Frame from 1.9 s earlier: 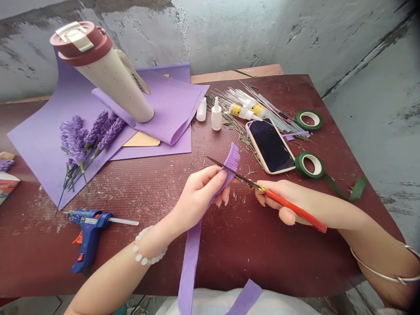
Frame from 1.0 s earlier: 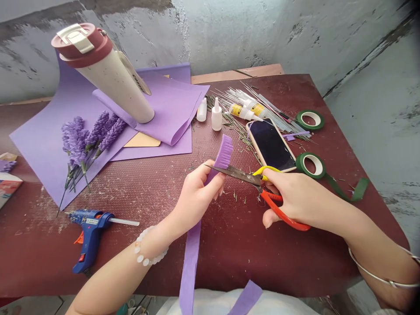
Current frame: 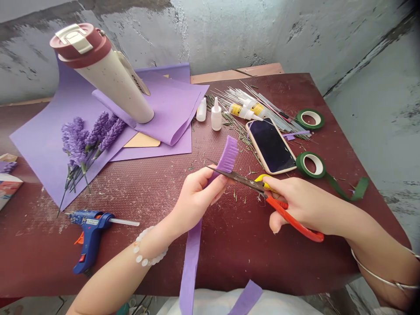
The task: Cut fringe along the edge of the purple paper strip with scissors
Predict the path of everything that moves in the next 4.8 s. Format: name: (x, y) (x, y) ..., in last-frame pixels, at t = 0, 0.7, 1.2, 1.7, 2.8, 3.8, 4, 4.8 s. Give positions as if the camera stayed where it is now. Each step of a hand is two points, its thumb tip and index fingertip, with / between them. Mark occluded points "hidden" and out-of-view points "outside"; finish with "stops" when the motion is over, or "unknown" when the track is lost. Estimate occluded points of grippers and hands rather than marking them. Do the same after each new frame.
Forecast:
left hand: (241, 172)/(228, 186) (234, 173)/(229, 187) (233, 166)/(231, 186) (241, 172)/(236, 192) (238, 170)/(234, 190) (234, 169)/(229, 184) (222, 161)/(218, 179) (232, 171)/(224, 184)
right hand: (259, 224)/(278, 202) (263, 206)/(273, 207) (263, 218)/(278, 208) (275, 228)/(272, 211) (265, 218)/(276, 210) (262, 221)/(266, 208) (265, 221)/(268, 204) (254, 221)/(272, 195)

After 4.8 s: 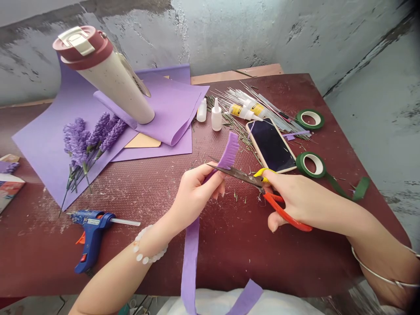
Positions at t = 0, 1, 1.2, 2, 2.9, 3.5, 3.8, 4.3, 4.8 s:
red and yellow handled scissors: (264, 186) (265, 187) (266, 187) (274, 191) (272, 195) (270, 193) (270, 193) (270, 193) (274, 187)
left hand: (233, 171)/(225, 184) (232, 170)/(223, 188) (234, 171)/(223, 189) (233, 166)/(234, 185) (239, 171)/(235, 192) (237, 169)/(233, 190) (234, 168)/(233, 189) (233, 168)/(233, 189) (227, 167)/(219, 185)
right hand: (254, 221)/(272, 195) (254, 200)/(277, 201) (258, 201)/(275, 203) (265, 205)/(284, 206) (264, 224)/(280, 208) (270, 220)/(278, 208) (262, 216)/(276, 210) (266, 217)/(280, 209) (269, 227)/(276, 198)

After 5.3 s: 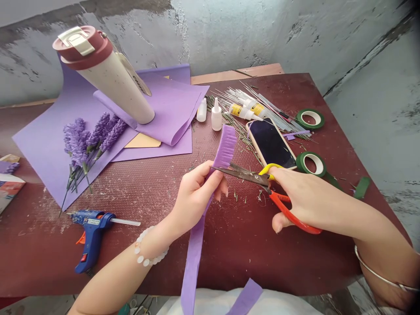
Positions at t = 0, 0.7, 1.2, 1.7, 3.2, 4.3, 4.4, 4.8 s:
left hand: (228, 168)/(224, 183) (232, 174)/(228, 190) (232, 174)/(224, 191) (237, 168)/(233, 191) (227, 163)/(219, 183) (232, 174)/(226, 186) stops
right hand: (262, 218)/(278, 193) (261, 218)/(276, 201) (266, 207)/(278, 204) (271, 221)/(273, 208) (260, 218)/(274, 195) (264, 219)/(277, 201) (265, 219)/(277, 201) (262, 222)/(278, 201)

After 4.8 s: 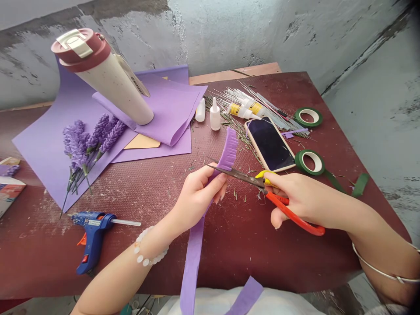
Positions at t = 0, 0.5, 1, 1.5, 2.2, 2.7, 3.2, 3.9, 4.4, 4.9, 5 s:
left hand: (231, 173)/(225, 185) (232, 174)/(227, 186) (232, 169)/(221, 184) (233, 172)/(223, 184) (230, 171)/(223, 186) (232, 166)/(229, 186) (241, 170)/(235, 190) (234, 170)/(232, 190) (227, 164)/(224, 181) (232, 169)/(221, 184) (234, 170)/(223, 184)
right hand: (262, 220)/(277, 199) (260, 222)/(281, 198) (253, 209)/(279, 196) (259, 212)/(280, 196) (262, 197)/(275, 199) (263, 206)/(279, 205) (286, 215)/(274, 207) (268, 218)/(280, 205) (263, 225)/(270, 199) (255, 213)/(273, 191) (256, 213)/(276, 194)

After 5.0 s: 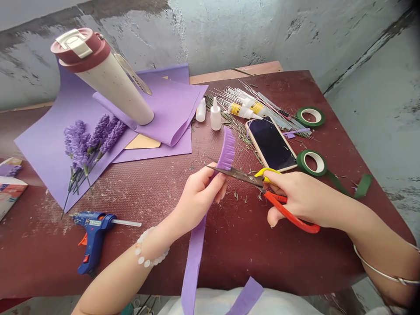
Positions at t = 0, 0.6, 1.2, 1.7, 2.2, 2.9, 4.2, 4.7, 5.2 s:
red and yellow handled scissors: (264, 185) (265, 186) (269, 188) (274, 188) (269, 185) (262, 182) (268, 188) (269, 190) (278, 177)
left hand: (235, 171)/(223, 185) (232, 175)/(224, 186) (235, 174)/(228, 183) (232, 168)/(233, 185) (221, 161)/(219, 183) (231, 175)/(225, 182) (234, 167)/(231, 185) (237, 169)/(232, 190) (240, 170)/(236, 189)
right hand: (256, 214)/(277, 195) (259, 203)/(278, 202) (263, 203)/(275, 205) (268, 207)/(287, 206) (262, 219)/(273, 197) (256, 209)/(274, 191) (260, 212)/(274, 209) (264, 216)/(279, 207) unknown

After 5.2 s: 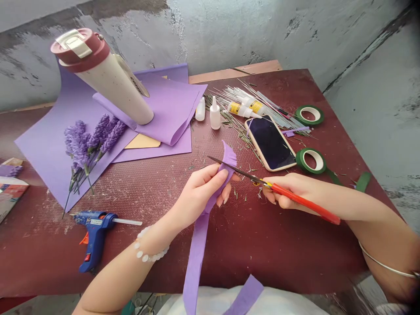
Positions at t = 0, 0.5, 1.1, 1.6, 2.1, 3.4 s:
red and yellow handled scissors: (277, 175) (286, 162) (260, 174) (261, 176) (265, 177) (266, 178)
long purple paper strip: (201, 227) (202, 218) (202, 220) (202, 223) (203, 220) (203, 219)
left hand: (239, 168)/(236, 187) (230, 160)/(220, 180) (233, 163)/(217, 183) (239, 177)/(206, 190) (247, 175)/(205, 194) (246, 177)/(221, 185)

